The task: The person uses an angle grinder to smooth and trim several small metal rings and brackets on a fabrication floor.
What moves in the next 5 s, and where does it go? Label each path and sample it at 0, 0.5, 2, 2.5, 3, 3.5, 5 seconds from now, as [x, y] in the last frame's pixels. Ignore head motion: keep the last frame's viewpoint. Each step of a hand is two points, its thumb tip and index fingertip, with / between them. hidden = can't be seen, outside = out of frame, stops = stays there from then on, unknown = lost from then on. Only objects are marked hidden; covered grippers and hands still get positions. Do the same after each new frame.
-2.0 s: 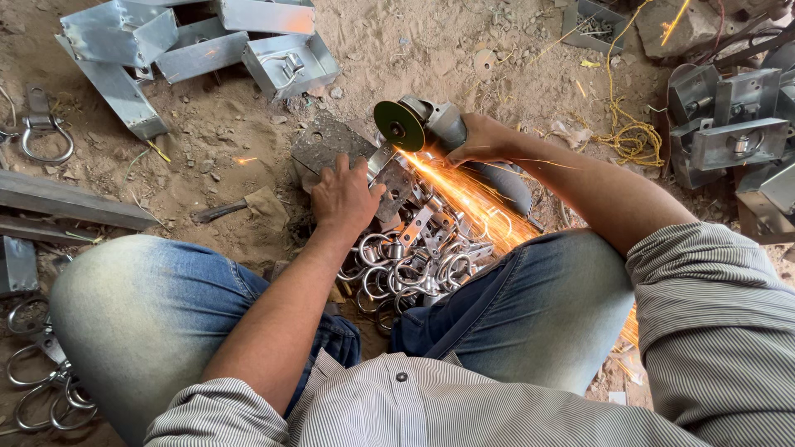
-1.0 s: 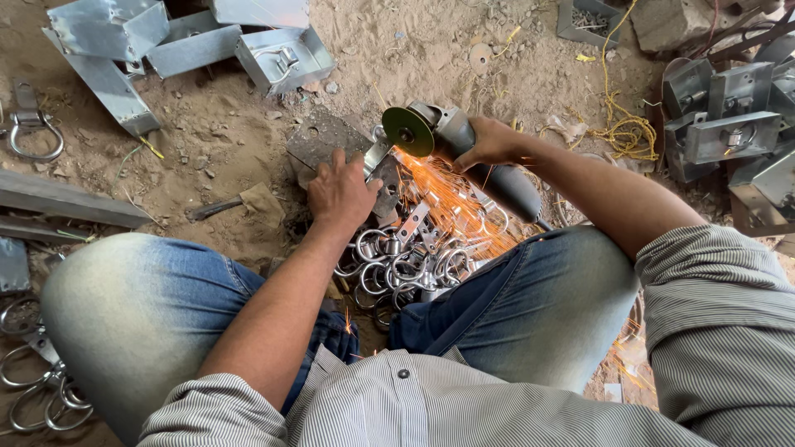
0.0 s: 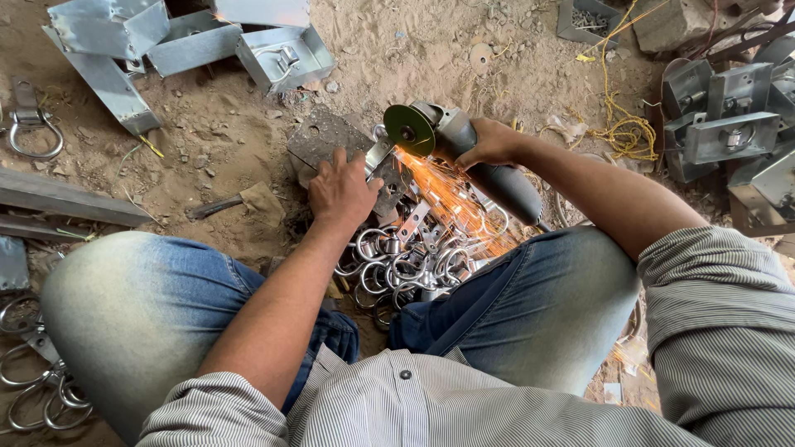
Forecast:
angle grinder with green disc: [466, 150] [447, 131] [462, 159] [460, 156] [461, 156] [465, 154] [456, 154]
left hand: [379, 186]/[357, 159] [380, 186]/[359, 160] [361, 185]/[351, 177] [365, 182]/[356, 180] [360, 177]/[350, 177] [365, 189]/[352, 170] [369, 188]/[348, 161]
right hand: [462, 168]/[464, 137] [442, 151]/[446, 121] [453, 175]/[457, 139] [449, 171]/[456, 138] [451, 177]/[459, 139] [454, 171]/[464, 137] [448, 174]/[457, 137]

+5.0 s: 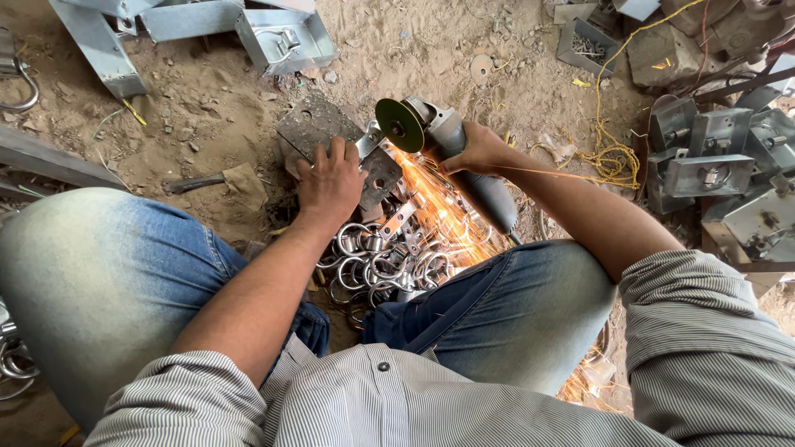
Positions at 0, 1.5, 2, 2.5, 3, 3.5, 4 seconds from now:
angle grinder with green disc: [455, 154] [454, 153] [451, 148] [446, 142] [449, 145] [444, 138] [452, 146]
right hand: [445, 173]/[457, 138] [444, 170]/[460, 135] [442, 168]/[450, 135] [435, 158]/[452, 123] [439, 162]/[454, 128] [435, 154]/[442, 119] [443, 160]/[458, 127]

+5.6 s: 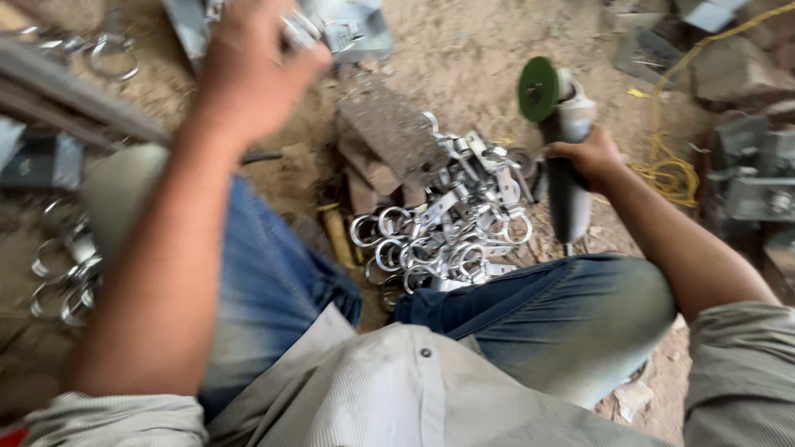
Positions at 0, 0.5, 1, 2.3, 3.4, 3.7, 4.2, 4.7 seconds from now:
angle grinder with green disc: [565, 147] [562, 151] [594, 129] [614, 153] [600, 150] [585, 144] [520, 138] [509, 149]
steel bracket with ring: [298, 30] [96, 223] hidden hidden hidden hidden hidden hidden
steel bracket with ring: hidden hidden hidden [469, 193] [416, 141] [414, 124] stops
left hand: [321, 64]/[287, 26] [110, 245]/[91, 264] unknown
right hand: [548, 154]/[560, 147] [545, 157]/[568, 136] [575, 127]/[603, 107] [593, 153]/[624, 138] [578, 157]/[614, 139] [565, 152]/[594, 131] [513, 147]/[527, 121] [498, 159]/[510, 135]

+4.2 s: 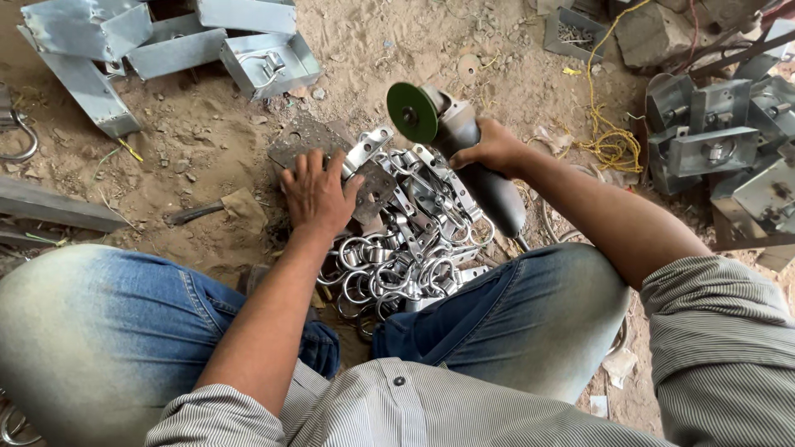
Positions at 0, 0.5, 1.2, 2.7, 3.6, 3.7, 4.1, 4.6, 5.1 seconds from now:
angle grinder with green disc: [462, 151] [454, 163] [454, 164] [447, 158] [454, 158] [460, 161] [563, 213] [564, 245] [543, 246]
steel bracket with ring: [356, 156] [357, 163] [360, 161] [360, 160] [363, 160] [366, 160] [407, 163] [404, 158] [384, 153]
left hand: [361, 180]/[338, 153] [364, 180]/[341, 156] [365, 181]/[342, 156] [366, 182]/[342, 157] [368, 181]/[344, 155] [373, 180]/[350, 154] [406, 187]/[386, 158] [394, 206]/[381, 163] [390, 194]/[384, 153]
right hand: [457, 164]/[466, 132] [445, 177]/[453, 147] [443, 178]/[452, 146] [438, 171]/[451, 138] [445, 172]/[452, 140] [456, 177]/[460, 148] [545, 221]/[554, 195] [547, 257]/[562, 245] [531, 250]/[544, 245]

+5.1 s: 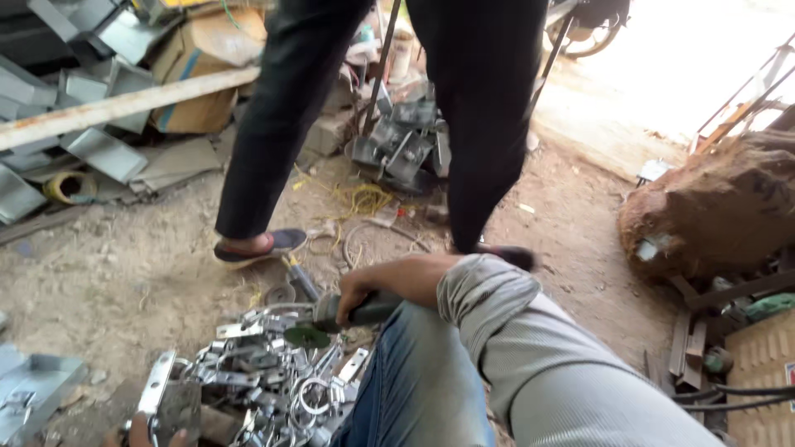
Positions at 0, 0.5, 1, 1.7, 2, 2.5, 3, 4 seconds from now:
angle grinder with green disc: [354, 313] [353, 311] [348, 301] [339, 292] [305, 266] [234, 277] [206, 380] [199, 362]
steel bracket with ring: [153, 392] [163, 392] [163, 394] [161, 396] [125, 436] stops
left hand: [191, 415]/[150, 394] [191, 414]/[144, 391] [185, 416]/[137, 401] [187, 410]/[133, 391] [178, 433]/[116, 401] [262, 424]/[220, 383] [278, 433]/[249, 413] outside/[230, 409]
right hand: [346, 327]/[358, 309] [348, 322]/[354, 304] [338, 311]/[352, 289] [327, 301]/[343, 285] [294, 277]/[301, 252] [219, 288]/[227, 273] [187, 381]/[199, 354] [192, 343]/[181, 364]

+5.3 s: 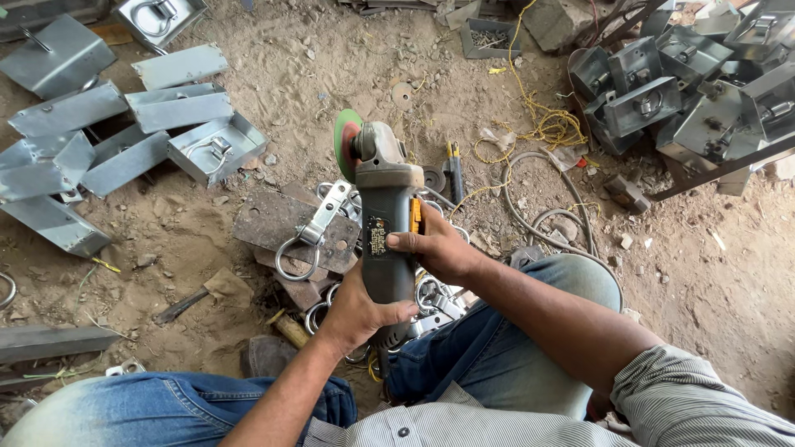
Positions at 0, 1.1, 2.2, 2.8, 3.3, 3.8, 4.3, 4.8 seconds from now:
angle grinder with green disc: [386, 226] [387, 229] [382, 228] [380, 226] [378, 231] [404, 232] [395, 219] [420, 151]
steel bracket with ring: [313, 231] [313, 231] [313, 231] [313, 231] [313, 231] [313, 231] [313, 231] [333, 210]
left hand: [413, 309]/[404, 266] [412, 315]/[404, 270] [404, 297]/[406, 268] [402, 290]/[407, 263] [405, 286]/[407, 269] [428, 289]/[410, 264] [422, 284]/[381, 264] [358, 237]/[323, 209]
right hand: [392, 240]/[389, 207] [402, 241]/[391, 205] [394, 241]/[382, 208] [386, 227]/[380, 208] [389, 216]/[375, 211] [394, 211]/[397, 207] [379, 215]/[388, 217] [407, 167]/[409, 147]

